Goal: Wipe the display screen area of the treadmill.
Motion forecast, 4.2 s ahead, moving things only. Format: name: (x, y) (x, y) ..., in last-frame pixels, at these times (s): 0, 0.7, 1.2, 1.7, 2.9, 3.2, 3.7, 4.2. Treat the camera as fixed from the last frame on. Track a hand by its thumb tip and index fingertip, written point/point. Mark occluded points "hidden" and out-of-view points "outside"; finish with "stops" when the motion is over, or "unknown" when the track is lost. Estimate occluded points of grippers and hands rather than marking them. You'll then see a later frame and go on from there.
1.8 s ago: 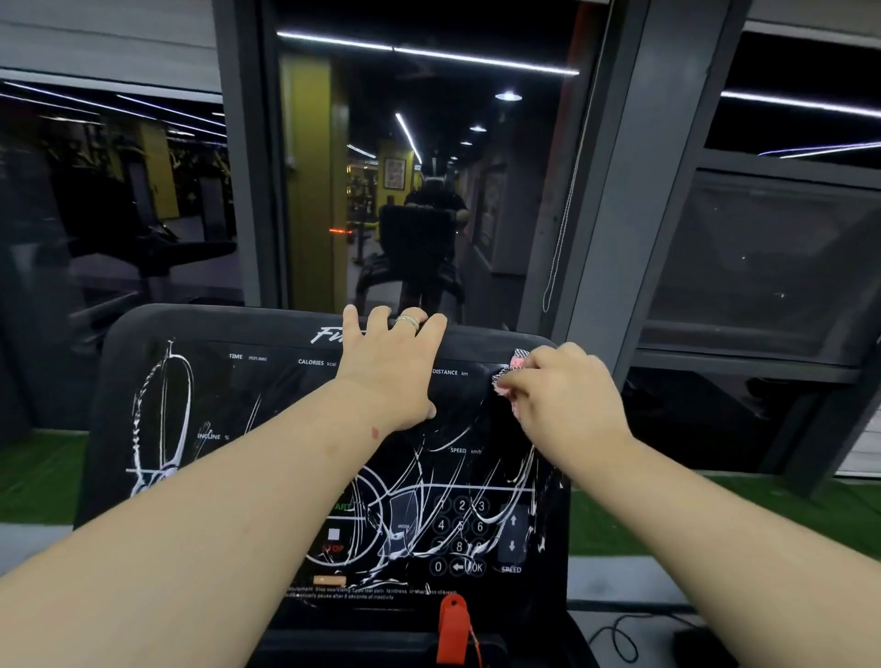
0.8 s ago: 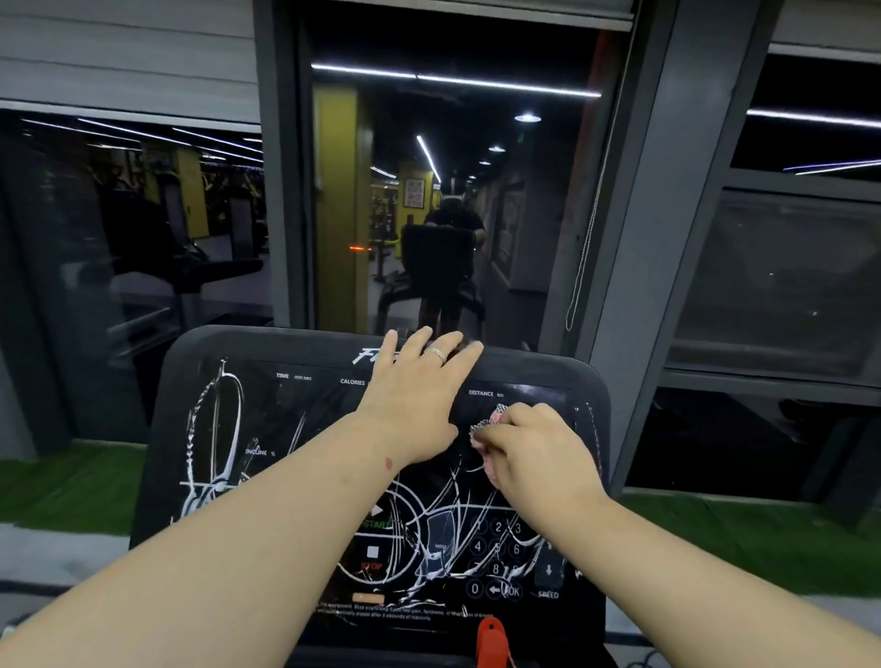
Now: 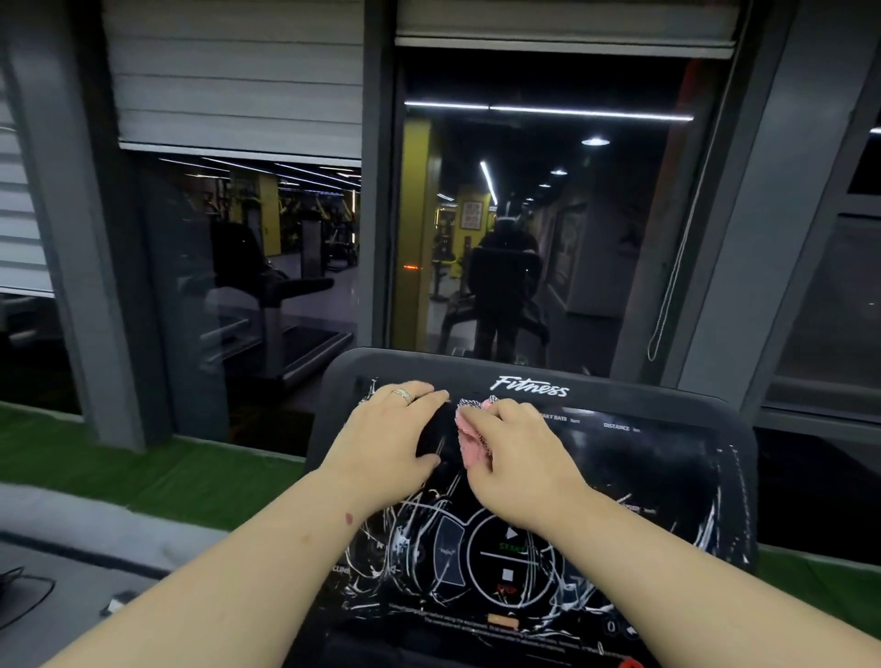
pink patterned cleaning cloth: (471, 437) (475, 449) (427, 415) (419, 461) (422, 459) (424, 480) (399, 408) (414, 451)
left hand: (439, 453)/(448, 383) (429, 452)/(462, 425) (404, 419)/(404, 405) (399, 464)/(409, 451) (401, 461)/(411, 444) (399, 481)/(409, 465) (385, 411)/(381, 402) (394, 456)/(397, 446)
right hand: (477, 448)/(465, 431) (539, 384)/(539, 371) (541, 381)/(543, 372) stops

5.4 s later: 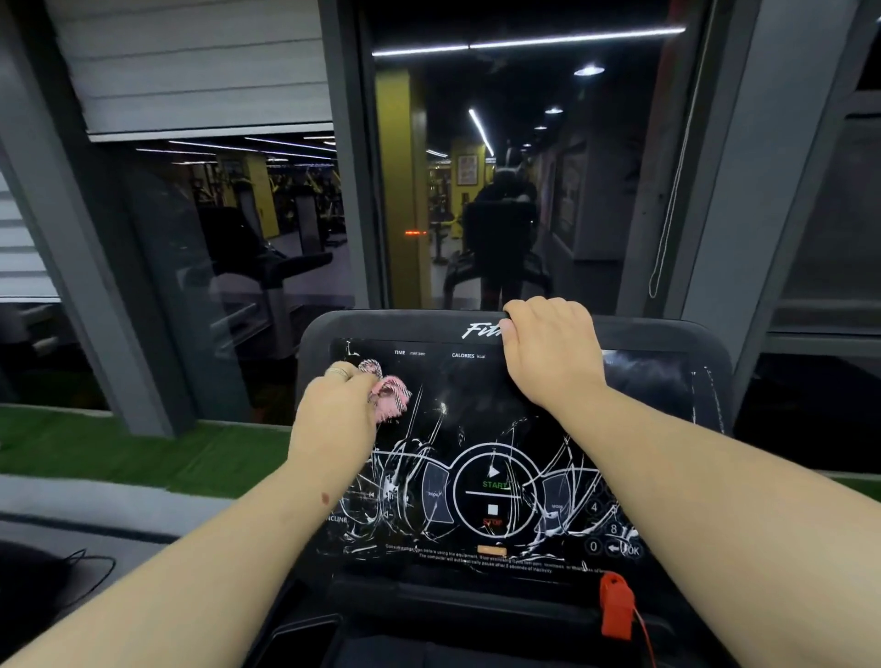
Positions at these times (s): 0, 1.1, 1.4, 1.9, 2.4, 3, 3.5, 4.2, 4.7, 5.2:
pink patterned cleaning cloth: (388, 395) (362, 358) (366, 363) (376, 386) (386, 411) (389, 423) (355, 355) (360, 356) (362, 362) (384, 371)
left hand: (360, 408)/(366, 397) (339, 368)/(340, 356) (344, 372)/(344, 356) (355, 385)/(356, 375) (369, 423)/(374, 407) (375, 432)/(370, 423) (331, 362)/(334, 355) (339, 363)/(344, 347) (337, 369)/(341, 354) (359, 379)/(365, 363)

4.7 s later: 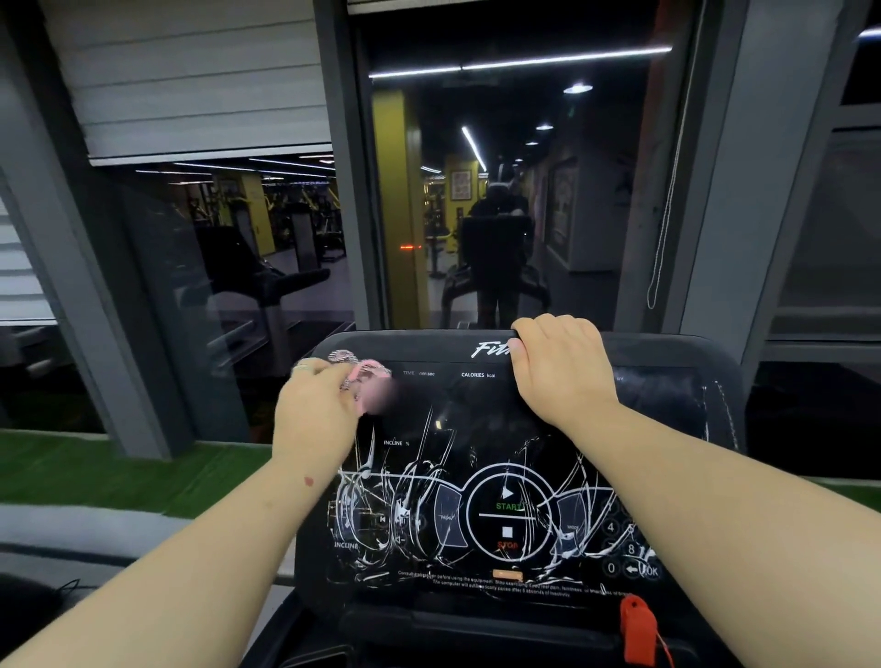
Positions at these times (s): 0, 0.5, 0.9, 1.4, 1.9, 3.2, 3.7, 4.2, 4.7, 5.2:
pink patterned cleaning cloth: (370, 383) (393, 392) (370, 420) (355, 400) (352, 427) (354, 436) (348, 444) (347, 452) (353, 445) (362, 464)
left hand: (346, 390)/(350, 375) (368, 401)/(373, 384) (346, 430)/(356, 407) (342, 417)/(339, 397) (337, 436)/(336, 418) (333, 446)/(338, 426) (322, 454)/(327, 434) (337, 462)/(332, 440) (343, 459)/(337, 449) (347, 476)/(350, 452)
right hand: (521, 336)/(526, 336) (521, 337)/(524, 335) (521, 337)/(524, 336) (521, 336)/(526, 335) (521, 338)/(526, 335) (522, 336)/(525, 336) (520, 337)/(527, 335) (520, 339)/(526, 335) (521, 338)/(527, 338) (485, 334)/(494, 338)

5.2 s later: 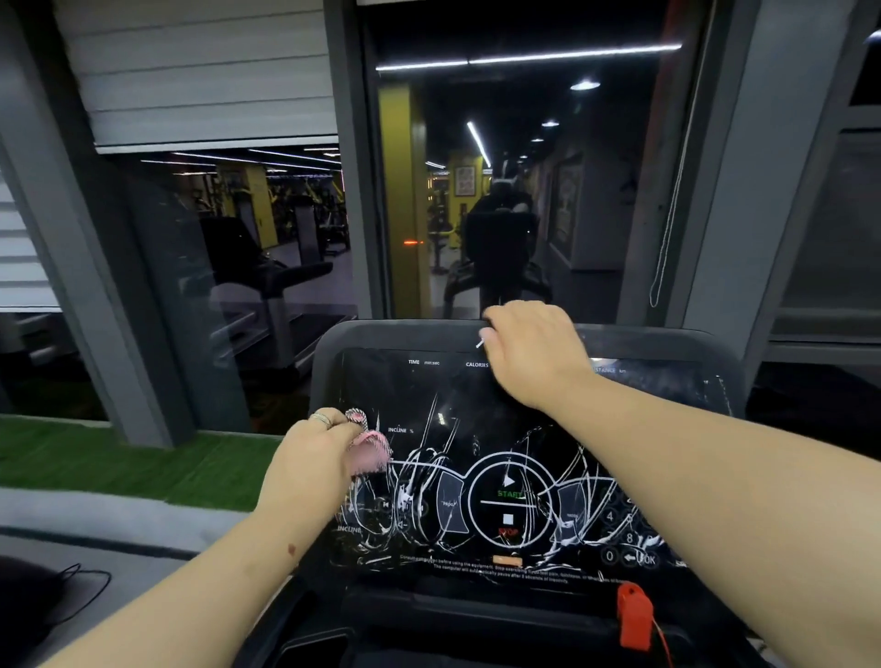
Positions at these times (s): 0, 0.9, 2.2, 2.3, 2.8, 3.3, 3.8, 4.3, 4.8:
pink patterned cleaning cloth: (366, 450) (419, 389) (431, 412) (452, 435) (447, 419) (463, 433) (476, 455) (472, 458) (453, 464)
left hand: (352, 462)/(355, 439) (406, 390)/(410, 388) (414, 412)/(415, 403) (441, 435)/(444, 426) (438, 426)/(437, 411) (453, 436)/(463, 429) (458, 466)/(471, 440) (457, 473)/(468, 446) (432, 475)/(446, 443)
right hand: (490, 324)/(499, 329) (448, 344)/(424, 309) (471, 345)/(430, 311) (472, 347)/(430, 310) (482, 349)/(443, 313) stops

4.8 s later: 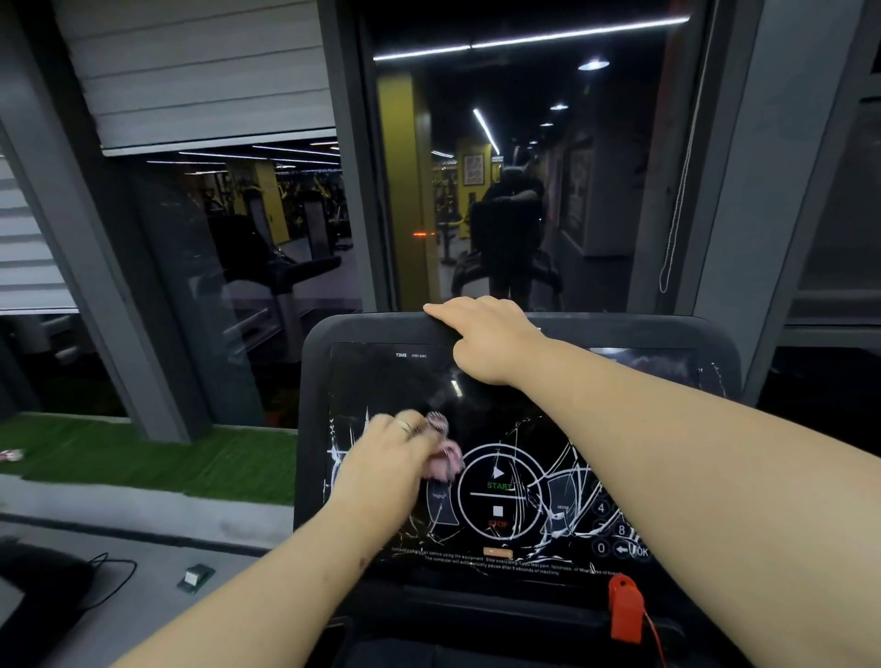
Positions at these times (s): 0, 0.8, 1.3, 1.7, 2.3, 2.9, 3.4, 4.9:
pink patterned cleaning cloth: (443, 457) (425, 433) (435, 485) (402, 461) (394, 463) (380, 438) (400, 475) (418, 459)
left hand: (422, 468)/(436, 436) (417, 440)/(415, 419) (422, 503)/(434, 473) (385, 465)/(393, 440) (376, 472)/(383, 446) (366, 450)/(366, 432) (383, 468)/(391, 456) (409, 468)/(412, 448)

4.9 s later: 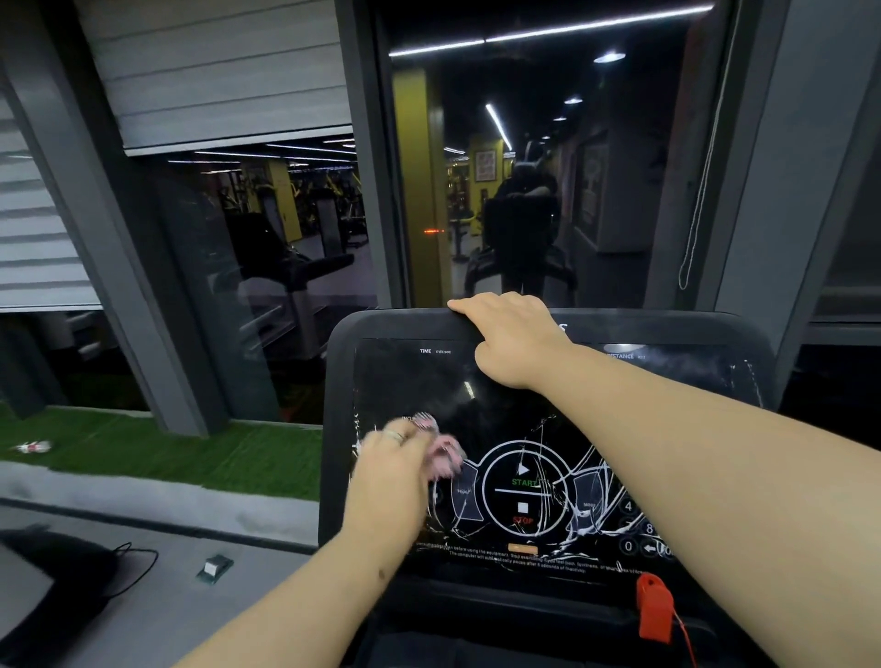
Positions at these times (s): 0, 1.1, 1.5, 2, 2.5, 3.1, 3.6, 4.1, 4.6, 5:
pink patterned cleaning cloth: (442, 455) (469, 488) (420, 451) (393, 453) (389, 466) (392, 472) (367, 426) (373, 452) (370, 428) (368, 427)
left hand: (432, 463)/(436, 443) (465, 491)/(468, 465) (412, 459)/(416, 445) (385, 464)/(382, 444) (371, 478)/(376, 449) (378, 482)/(382, 462) (353, 438)/(352, 422) (369, 469)/(360, 451) (356, 442)/(356, 422) (350, 433)/(351, 419)

